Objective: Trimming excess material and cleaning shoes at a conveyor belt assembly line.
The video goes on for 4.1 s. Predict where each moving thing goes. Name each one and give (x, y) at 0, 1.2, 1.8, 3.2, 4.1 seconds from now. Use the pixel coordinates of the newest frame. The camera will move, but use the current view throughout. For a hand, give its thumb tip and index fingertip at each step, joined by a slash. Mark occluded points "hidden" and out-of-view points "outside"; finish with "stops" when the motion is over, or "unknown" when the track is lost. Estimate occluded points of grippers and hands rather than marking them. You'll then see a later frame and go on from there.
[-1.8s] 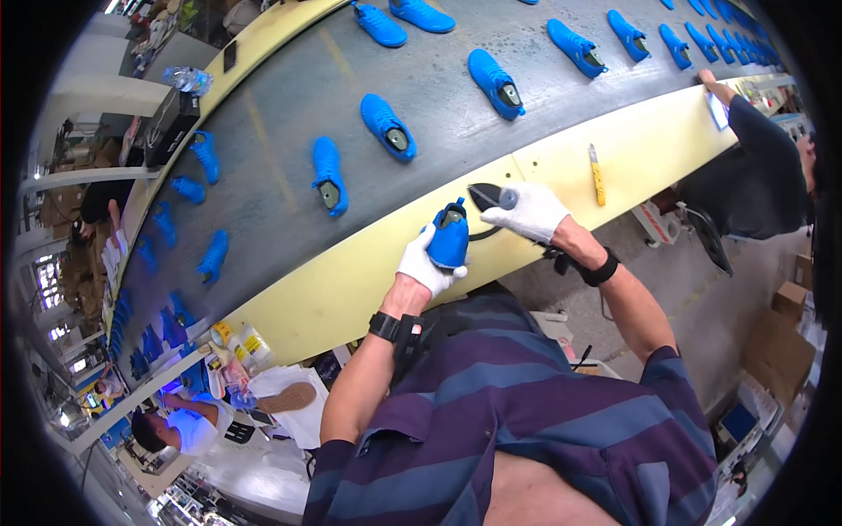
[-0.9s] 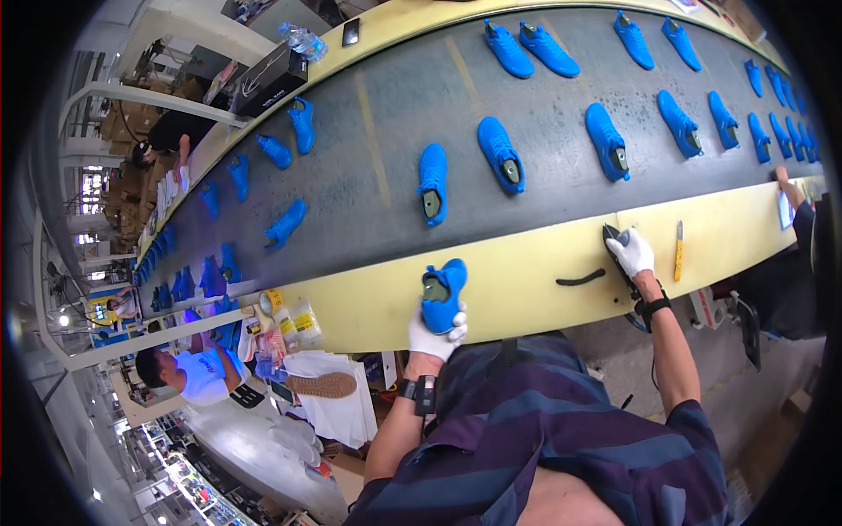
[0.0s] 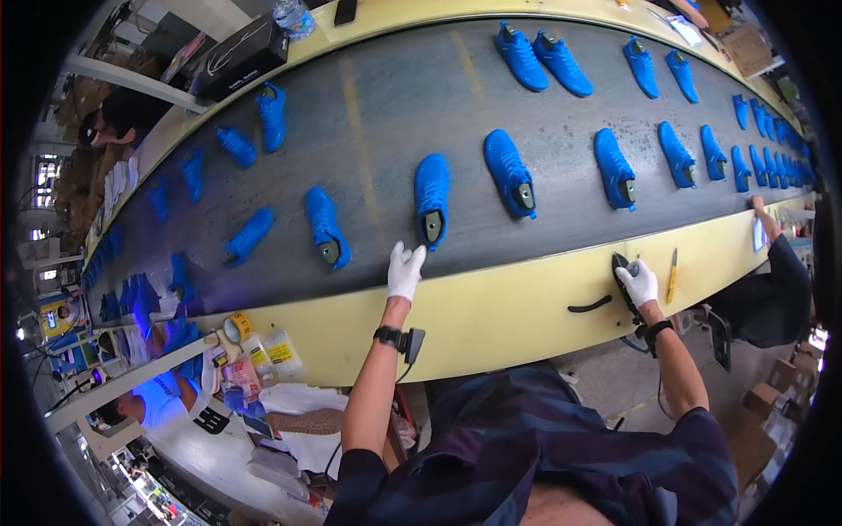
blue sneaker: (432, 200) (575, 280) (579, 275) (580, 281) (589, 274)
left hand: (417, 248)/(405, 245) (551, 314)/(540, 280) (552, 311)/(538, 296) (542, 314)/(529, 294) (545, 307)/(534, 291)
right hand: (617, 269)/(628, 271) (643, 240)/(650, 245) (557, 306)/(562, 289) (556, 309)/(556, 302) (555, 304)/(556, 294)

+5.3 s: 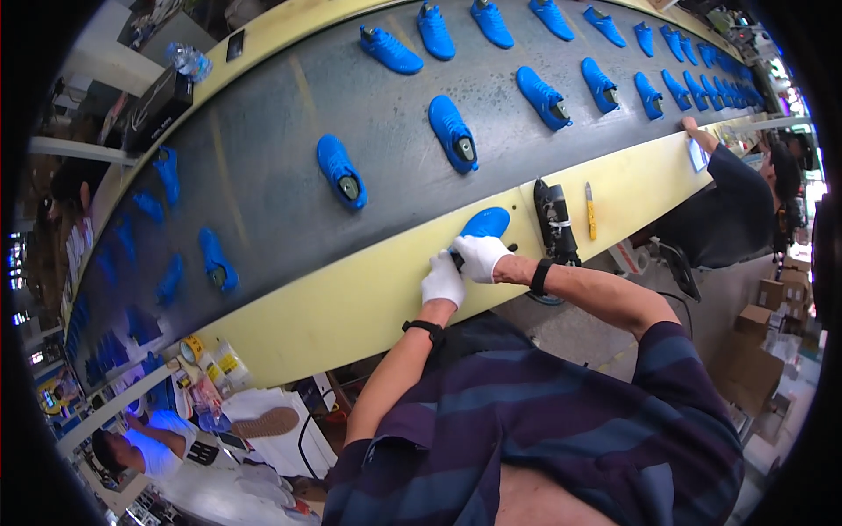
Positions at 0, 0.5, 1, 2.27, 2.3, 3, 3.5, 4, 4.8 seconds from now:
yellow utility knife: (591, 212) (591, 212) (591, 212) (591, 212) (591, 212) (587, 204) (539, 233) (498, 258) hidden
right hand: (462, 263)/(463, 255) (459, 261)/(464, 255) (491, 261)/(487, 251) (469, 300)/(469, 263) (469, 301)/(469, 264) (579, 215)/(589, 213) (561, 246)/(561, 238) (505, 262)/(508, 258) (489, 268)/(488, 265)

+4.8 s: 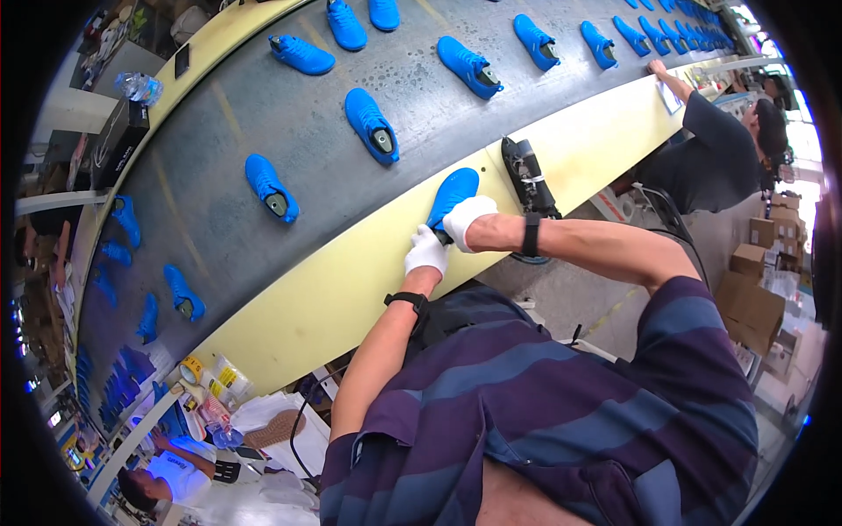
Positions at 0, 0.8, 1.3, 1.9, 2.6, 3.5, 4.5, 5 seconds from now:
yellow utility knife: hidden (475, 240) hidden hidden (471, 242) (568, 160) (563, 151) (563, 151)
left hand: (447, 245)/(420, 230) (459, 249)/(425, 249) (470, 245)/(428, 244) (464, 246)/(438, 241) (463, 245)/(425, 241) (454, 244)/(420, 234) (450, 241)/(429, 227) (438, 212)/(436, 221)
right hand: (465, 234)/(465, 231) (480, 261)/(487, 260) (471, 253)/(478, 254) (470, 254)/(477, 261) (464, 258)/(471, 264) (562, 166)/(569, 169) (446, 235)/(445, 229) (459, 234)/(461, 229)

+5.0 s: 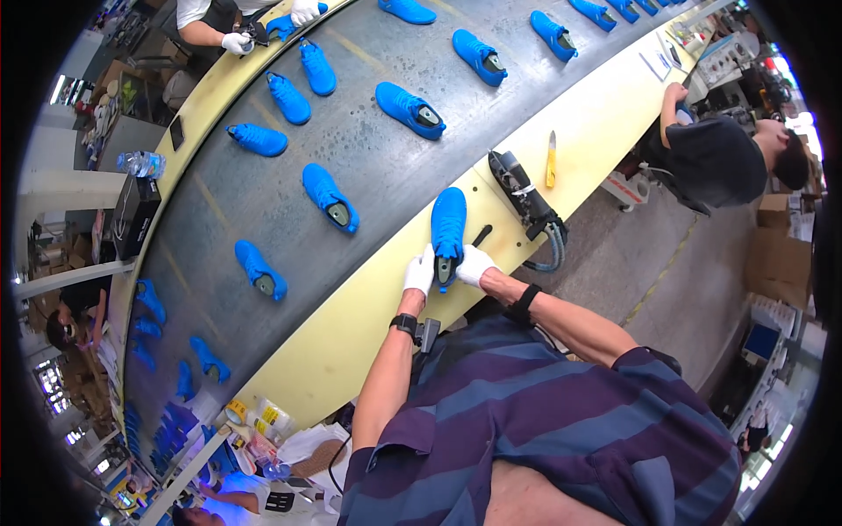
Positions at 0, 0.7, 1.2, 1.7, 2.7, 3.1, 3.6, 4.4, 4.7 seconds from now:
blue sneaker: (447, 235) (468, 235) (483, 218) (486, 226) (313, 325) (222, 332) (229, 346) stops
blue sneaker: (261, 270) (261, 270) (261, 270) (261, 270) (261, 270) (261, 270) (211, 291) (371, 264) (431, 241)
black handheld iron with hose: (521, 192) (512, 184) (510, 217) (518, 211) (524, 195) (531, 194) (539, 194) (502, 196) (504, 195)
left hand: (431, 247)/(435, 254) (444, 226)/(472, 230) (462, 202)/(485, 205) (461, 208)/(491, 209) (317, 337)/(338, 330) (233, 352)/(246, 329) (265, 292)/(259, 298) (395, 295)/(381, 286) (437, 272)/(410, 253)
right hand: (455, 265)/(459, 258) (497, 170)/(507, 158) (519, 242)/(531, 224) (524, 230)/(535, 217) (496, 179)/(507, 172) (511, 178)/(521, 174) (523, 180)/(533, 175) (486, 183)/(500, 180) (482, 180)/(493, 170)

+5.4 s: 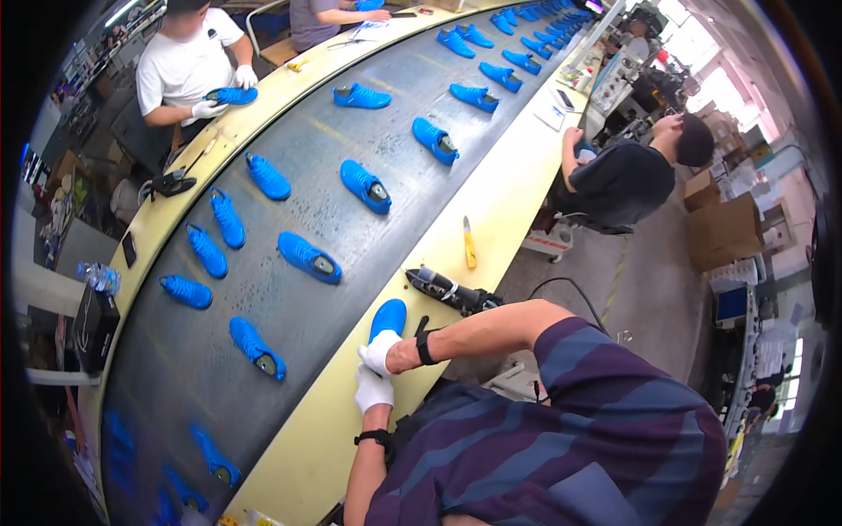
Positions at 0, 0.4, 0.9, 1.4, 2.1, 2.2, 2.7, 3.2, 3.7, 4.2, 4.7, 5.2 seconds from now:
blue sneaker: (387, 323) (385, 332) (378, 342) (380, 345) (385, 342) (383, 350) (379, 375) (384, 354) (395, 349) (375, 345) (340, 371) (274, 417)
black handheld iron with hose: (447, 291) (447, 291) (447, 291) (447, 291) (447, 291) (447, 291) (447, 291) (434, 290) (424, 321) (445, 292) (439, 289) (460, 292)
left hand: (385, 369)/(367, 366) (383, 372)/(369, 368) (373, 380)/(364, 379) (385, 376)/(361, 377) (367, 357)/(365, 360) (368, 354)/(372, 361) (357, 368)/(388, 360) (370, 345)/(388, 341) (391, 326)/(407, 328) (355, 364)/(364, 341) (325, 395)/(360, 373) (286, 436)/(299, 403)
right hand: (367, 359)/(373, 357) (372, 369)/(374, 366) (369, 377)/(372, 373) (403, 379)/(397, 377) (393, 359)/(399, 361) (393, 358)/(397, 362) (408, 346)/(409, 352) (424, 300)/(432, 292) (424, 347)/(436, 333) (427, 298)/(436, 288) (422, 291)/(433, 283) (433, 283)/(444, 277)

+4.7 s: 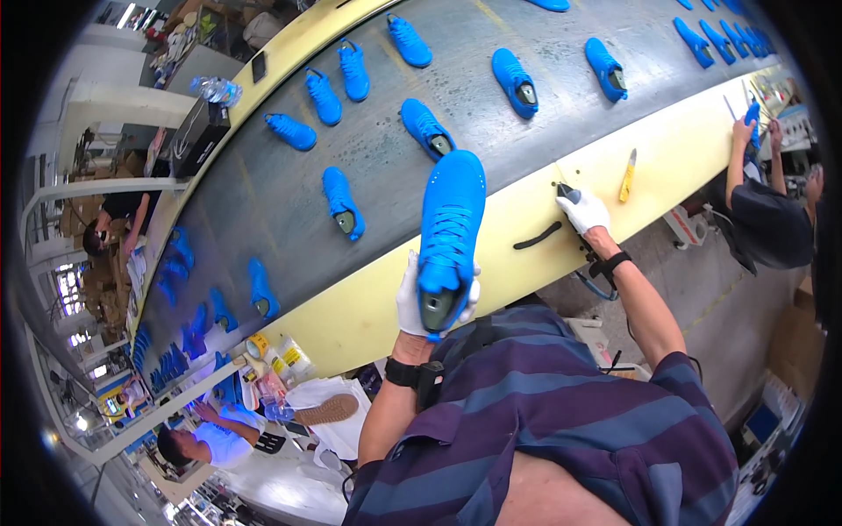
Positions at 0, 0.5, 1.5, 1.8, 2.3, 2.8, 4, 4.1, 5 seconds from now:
blue sneaker: (449, 241) (349, 259) (281, 231) (281, 231) (281, 231) (281, 231) (281, 231) (281, 231) hidden
blue sneaker: (342, 203) (342, 203) (326, 200) (338, 202) (483, 226) (518, 213) (537, 185) (537, 185) (535, 194)
black handheld iron with hose: (574, 208) (590, 221) (594, 221) (595, 221) (587, 209) (596, 207) stops
left hand: (418, 258)/(466, 252) (354, 282)/(385, 253) (346, 224)/(322, 225) (346, 216)/(340, 215) (477, 261)/(460, 231) (492, 257)/(481, 236) (508, 227)/(493, 220) (508, 226)/(493, 220) (486, 220)/(484, 214)
right hand: (559, 200)/(573, 199) (573, 199)/(585, 198) (580, 199)/(593, 200) (580, 202)/(594, 202) (578, 175)/(593, 182) (494, 245)/(497, 235) (495, 209)/(503, 213) (495, 211)/(503, 212) (517, 223)/(517, 217)

